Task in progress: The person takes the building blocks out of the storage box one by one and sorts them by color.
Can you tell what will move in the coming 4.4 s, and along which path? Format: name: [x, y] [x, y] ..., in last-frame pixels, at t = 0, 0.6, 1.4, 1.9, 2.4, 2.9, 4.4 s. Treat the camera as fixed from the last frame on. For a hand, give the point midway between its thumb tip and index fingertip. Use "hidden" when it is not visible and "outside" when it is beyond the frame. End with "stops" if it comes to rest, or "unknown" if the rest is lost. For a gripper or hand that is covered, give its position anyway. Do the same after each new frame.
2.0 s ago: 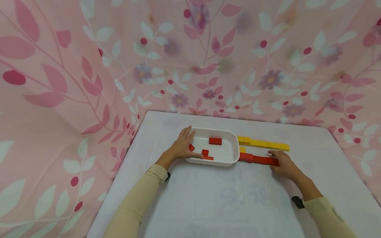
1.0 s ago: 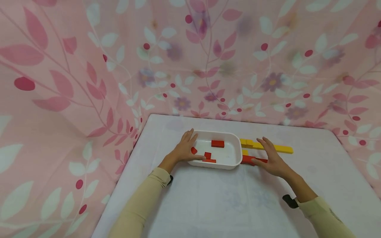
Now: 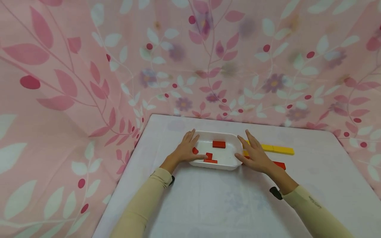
right hand: [236, 146] [225, 146] [214, 145] [212, 147] [210, 147] [210, 147] [212, 152]

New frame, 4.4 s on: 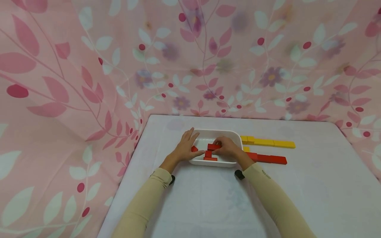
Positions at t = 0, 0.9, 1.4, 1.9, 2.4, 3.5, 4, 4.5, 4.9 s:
red rectangular block: [214, 147] [214, 146] [214, 145] [214, 144] [213, 142] [227, 146] [250, 149] [273, 149] [290, 153]
right hand: [211, 150] [212, 148] [211, 148] [211, 146] [211, 144] [225, 148] [248, 151] [272, 151] [288, 156]

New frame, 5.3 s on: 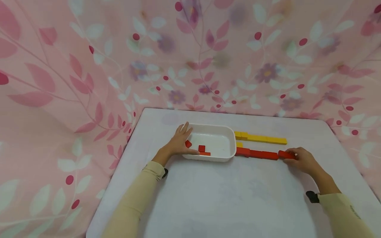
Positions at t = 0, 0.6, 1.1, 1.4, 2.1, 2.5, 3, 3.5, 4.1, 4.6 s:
right hand: [286, 158] [283, 160] [282, 159] [283, 158] [282, 152] [262, 143] [230, 140] [210, 145] [206, 153] [204, 155]

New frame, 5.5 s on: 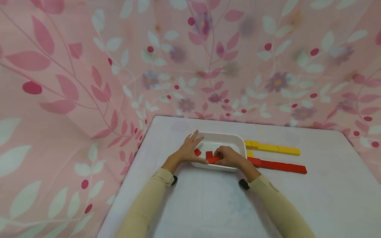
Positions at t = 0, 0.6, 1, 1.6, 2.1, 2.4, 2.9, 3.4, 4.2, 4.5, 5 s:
red rectangular block: [213, 160] [212, 156] [213, 154] [213, 150] [219, 149] [232, 152] [239, 154] [251, 157] [257, 167] [256, 170] [254, 171]
right hand: [213, 163] [212, 159] [213, 155] [213, 152] [220, 152] [232, 154] [239, 157] [251, 161] [259, 171] [257, 174] [254, 174]

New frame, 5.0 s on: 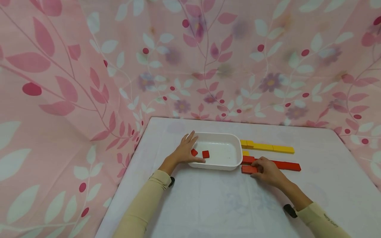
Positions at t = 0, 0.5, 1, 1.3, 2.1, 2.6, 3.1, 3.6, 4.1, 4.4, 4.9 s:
right hand: [250, 172] [250, 173] [253, 173] [254, 168] [226, 153] [210, 150] [204, 152] stops

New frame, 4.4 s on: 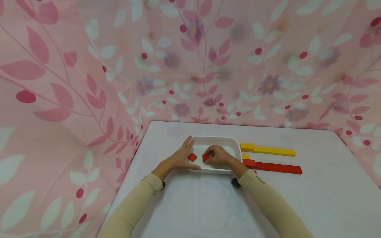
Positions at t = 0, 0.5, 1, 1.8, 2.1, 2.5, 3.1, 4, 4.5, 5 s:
red cube block: [206, 157] [206, 156] [206, 154] [220, 149] [229, 150] [247, 155] [260, 166] [259, 170] stops
right hand: [203, 160] [203, 158] [204, 156] [218, 150] [228, 153] [246, 158] [259, 168] [258, 173] stops

